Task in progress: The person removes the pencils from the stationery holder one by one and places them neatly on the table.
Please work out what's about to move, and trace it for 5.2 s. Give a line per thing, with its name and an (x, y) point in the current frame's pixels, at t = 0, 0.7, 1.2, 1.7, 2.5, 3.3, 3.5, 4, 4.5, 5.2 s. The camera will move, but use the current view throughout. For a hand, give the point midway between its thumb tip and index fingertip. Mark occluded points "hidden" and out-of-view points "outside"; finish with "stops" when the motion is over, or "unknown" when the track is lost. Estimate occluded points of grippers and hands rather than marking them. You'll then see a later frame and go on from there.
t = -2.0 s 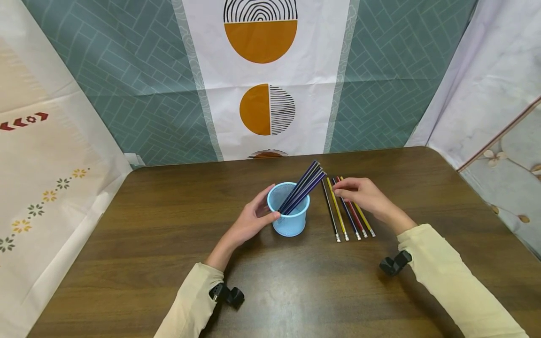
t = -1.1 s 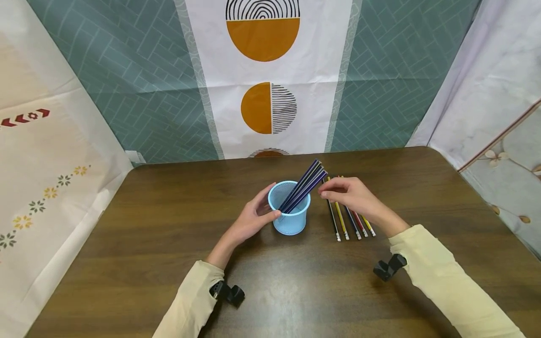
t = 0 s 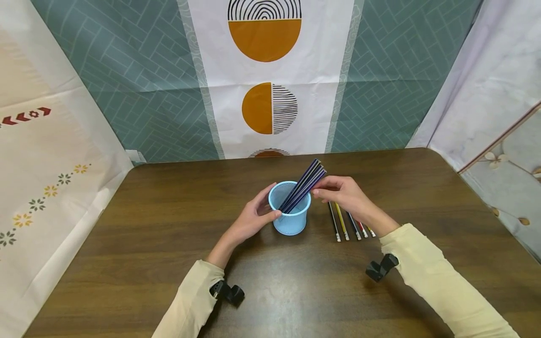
purple pencil: (305, 193) (306, 193) (308, 193) (311, 191) (316, 185) (322, 178) (325, 173) (332, 169) (336, 170) (341, 177)
right hand: (311, 192) (309, 190) (311, 188) (317, 187) (323, 179) (328, 167) (330, 162) (335, 153) (337, 154) (338, 157)

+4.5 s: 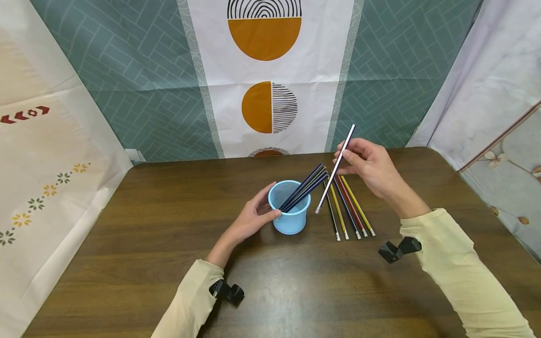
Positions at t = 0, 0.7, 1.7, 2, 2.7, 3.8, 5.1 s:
purple pencil: hidden (340, 177) (355, 187) (362, 184) (364, 191) (367, 203) (367, 204)
right hand: (337, 153) (338, 156) (346, 162) (353, 159) (354, 169) (353, 182) (352, 185)

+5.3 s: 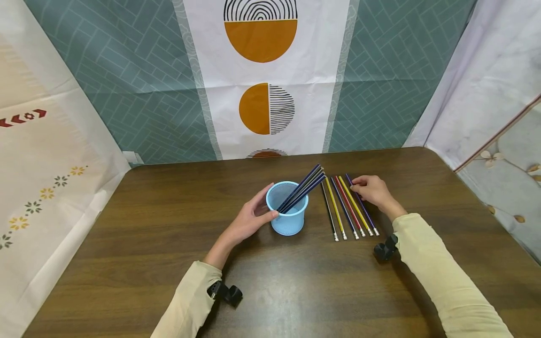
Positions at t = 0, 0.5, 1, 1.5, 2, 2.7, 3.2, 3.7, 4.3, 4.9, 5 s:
right hand: (350, 186) (350, 186) (348, 182) (343, 181) (333, 184) (326, 188) (317, 192) (313, 193) (307, 195) stops

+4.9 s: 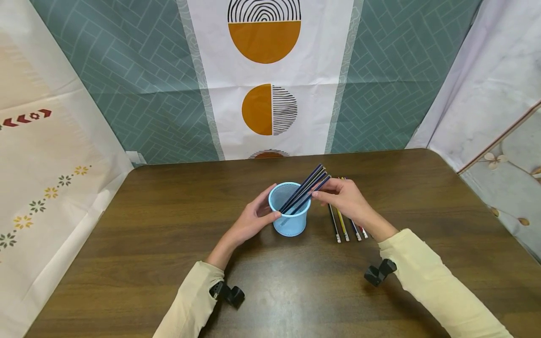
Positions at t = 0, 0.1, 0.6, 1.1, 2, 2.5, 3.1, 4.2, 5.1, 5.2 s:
dark blue pencil: (309, 195) (309, 196) (312, 193) (315, 190) (318, 182) (322, 172) (325, 174) (341, 175) (352, 183) (353, 184)
right hand: (311, 194) (311, 194) (314, 190) (318, 187) (319, 173) (322, 161) (325, 160) (336, 161) (343, 164) (344, 165)

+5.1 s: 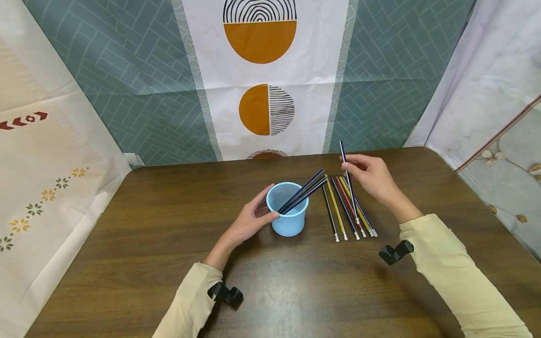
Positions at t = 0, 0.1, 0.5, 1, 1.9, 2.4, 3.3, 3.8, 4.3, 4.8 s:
dark blue pencil: (349, 182) (351, 183) (352, 185) (359, 188) (368, 198) (370, 202) (371, 204) stops
right hand: (340, 164) (341, 165) (346, 167) (353, 168) (357, 178) (357, 184) (355, 189) (355, 189) (358, 185) (351, 179)

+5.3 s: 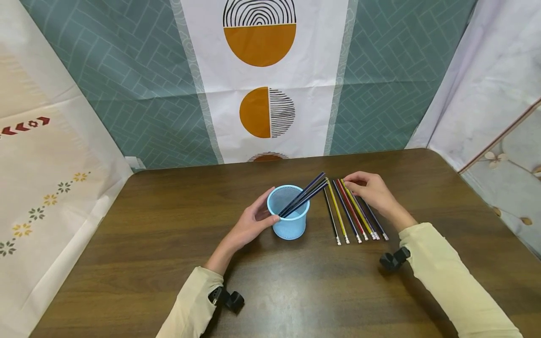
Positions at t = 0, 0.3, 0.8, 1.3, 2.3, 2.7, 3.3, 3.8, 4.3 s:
black striped pencil: (304, 198) (304, 198) (304, 198) (304, 198) (307, 199) (306, 198) (308, 197) (311, 194) (315, 191)
right hand: (342, 183) (335, 188) (325, 194) (317, 199) (307, 199) (306, 197) (308, 195) (313, 189) (316, 185)

